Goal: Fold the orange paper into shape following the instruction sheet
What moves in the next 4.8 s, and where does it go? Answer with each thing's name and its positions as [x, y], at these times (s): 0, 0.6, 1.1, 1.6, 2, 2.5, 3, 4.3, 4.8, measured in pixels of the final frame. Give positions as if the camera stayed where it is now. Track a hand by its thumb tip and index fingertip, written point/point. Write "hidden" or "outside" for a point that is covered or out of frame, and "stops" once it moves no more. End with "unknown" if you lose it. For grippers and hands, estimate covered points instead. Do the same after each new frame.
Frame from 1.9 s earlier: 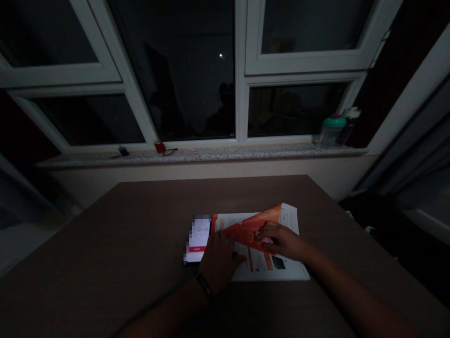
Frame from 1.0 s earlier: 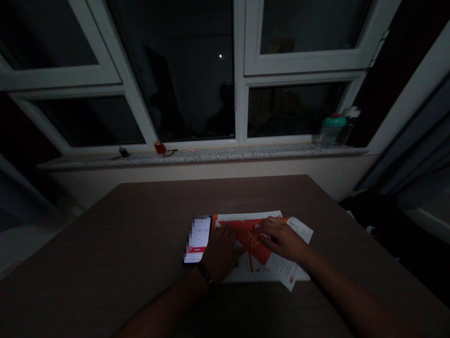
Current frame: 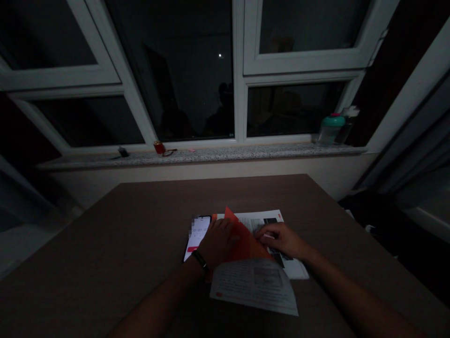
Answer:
orange and white folded paper: [247, 263] [238, 278] [238, 278] [238, 275] [238, 273] [234, 278] [231, 280] [236, 277] [236, 277]
small pink paper cutter: [268, 236] hidden hidden [256, 223] [254, 223] [254, 225] [256, 220] [256, 223] [256, 225]
left hand: [237, 236]/[236, 227] [246, 248]/[252, 235] [248, 248]/[253, 237] [252, 247]/[251, 241] [249, 247]/[253, 235] [249, 250]/[252, 242] [250, 251]/[251, 247] [248, 250]/[254, 237] [248, 250]/[253, 238]
right hand: [261, 240]/[257, 240] [259, 234]/[254, 233] [263, 232]/[250, 227] [256, 224]/[256, 222] [253, 225]/[254, 222] [253, 229]/[256, 226] [256, 222]/[258, 222] [255, 226]/[256, 225] [254, 227]/[257, 226]

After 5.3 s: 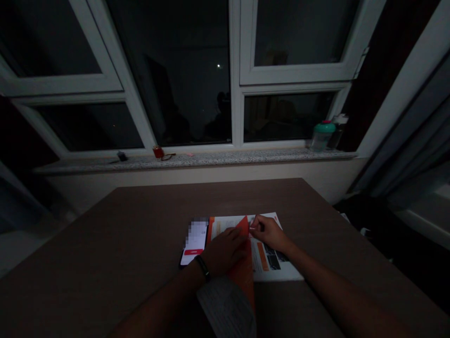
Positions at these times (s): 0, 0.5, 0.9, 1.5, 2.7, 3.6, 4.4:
orange and white folded paper: [234, 279] [236, 277] [236, 275] [236, 275] [238, 271] [237, 267] [237, 265]

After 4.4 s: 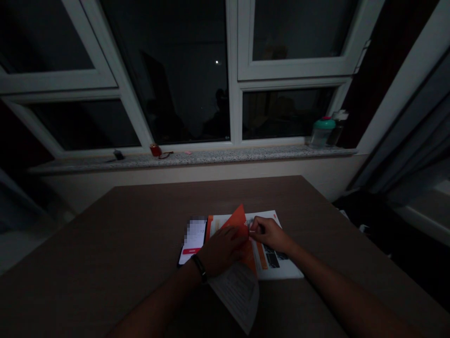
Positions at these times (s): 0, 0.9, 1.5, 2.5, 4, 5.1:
orange and white folded paper: [236, 264] [235, 258] [234, 255] [232, 251] [230, 241] [229, 239]
small pink paper cutter: [252, 231] [252, 231] [252, 232] [252, 234] [251, 238] [254, 247]
left hand: [243, 253]/[248, 239] [247, 261]/[249, 236] [247, 264]/[249, 238] [246, 264]/[249, 238] [245, 260]/[246, 236] [241, 253]/[244, 235]
right hand: [250, 234]/[255, 233] [250, 233]/[254, 232] [250, 234]/[255, 234] [250, 237]/[254, 236] [250, 243]/[254, 241] [252, 253]/[257, 250]

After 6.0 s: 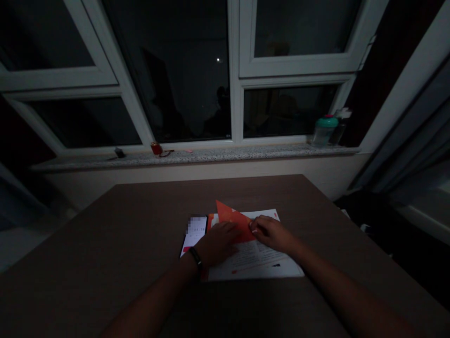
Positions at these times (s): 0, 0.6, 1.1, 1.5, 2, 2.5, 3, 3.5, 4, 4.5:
orange and white folded paper: [243, 237] [241, 233] [241, 235] [240, 235] [243, 240] [245, 250] stops
small pink paper cutter: [254, 229] [255, 241] [255, 242] [253, 239] [257, 224] [255, 229] [252, 223] [244, 235] [253, 237] [267, 244]
left hand: [237, 251]/[242, 235] [237, 263]/[241, 231] [223, 236]/[238, 232] [224, 238]/[239, 232] [220, 240]/[238, 234] [219, 240]/[235, 241] stops
right hand: [257, 233]/[254, 233] [254, 250]/[246, 240] [254, 249]/[245, 242] [251, 244]/[245, 239] [256, 229]/[253, 224] [253, 231]/[254, 230] [251, 225]/[251, 222] [246, 236]/[245, 234] [255, 233]/[253, 234] [268, 241]/[267, 240]

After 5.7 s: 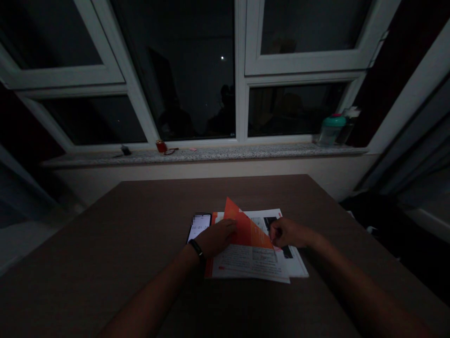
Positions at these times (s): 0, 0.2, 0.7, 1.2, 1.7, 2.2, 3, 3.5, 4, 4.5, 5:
orange and white folded paper: [247, 243] [247, 243] [247, 243] [247, 243] [244, 251] [235, 251] [236, 250] [235, 242] [234, 241] [231, 235] [234, 241]
small pink paper cutter: [276, 247] [282, 250] [262, 238] [285, 250] [264, 238] [257, 243] stops
left hand: [230, 238]/[239, 235] [230, 237]/[238, 235] [232, 240]/[240, 235] [233, 239]/[242, 232] [237, 242]/[244, 235] [251, 262]/[246, 236] [250, 264]/[251, 233] [249, 254]/[251, 231] [250, 260]/[251, 231] [246, 245]/[246, 226] [249, 254]/[250, 231]
right hand: [277, 245]/[275, 243] [283, 250]/[279, 245] [262, 236]/[262, 236] [283, 249]/[281, 245] [265, 235]/[266, 234] [254, 250]/[258, 245] [256, 246]/[258, 243] [254, 241]/[258, 239] [253, 246]/[258, 243] stops

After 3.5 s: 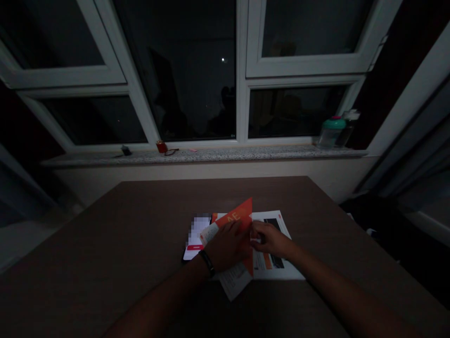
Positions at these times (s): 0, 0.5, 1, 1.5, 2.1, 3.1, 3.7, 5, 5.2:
orange and white folded paper: [234, 244] [234, 243] [231, 236] [233, 242] [234, 248] [234, 269] [233, 269] [227, 279] [227, 280]
small pink paper cutter: [255, 240] [255, 244] [254, 245] [256, 243] [256, 235] [257, 244] [256, 229] [256, 240] [257, 230]
left hand: [248, 256]/[251, 232] [250, 262]/[250, 233] [246, 247]/[245, 228] [249, 256]/[250, 233] [249, 258]/[251, 236] [252, 260]/[252, 246] [250, 264]/[255, 239] [251, 261]/[253, 248] [251, 261]/[254, 245]
right hand: [254, 243]/[257, 241] [253, 247]/[257, 245] [252, 250]/[258, 248] [253, 247]/[258, 244] [254, 236]/[257, 236] [255, 248]/[259, 245] [256, 231]/[260, 231] [256, 242]/[260, 242] [258, 231]/[261, 231]

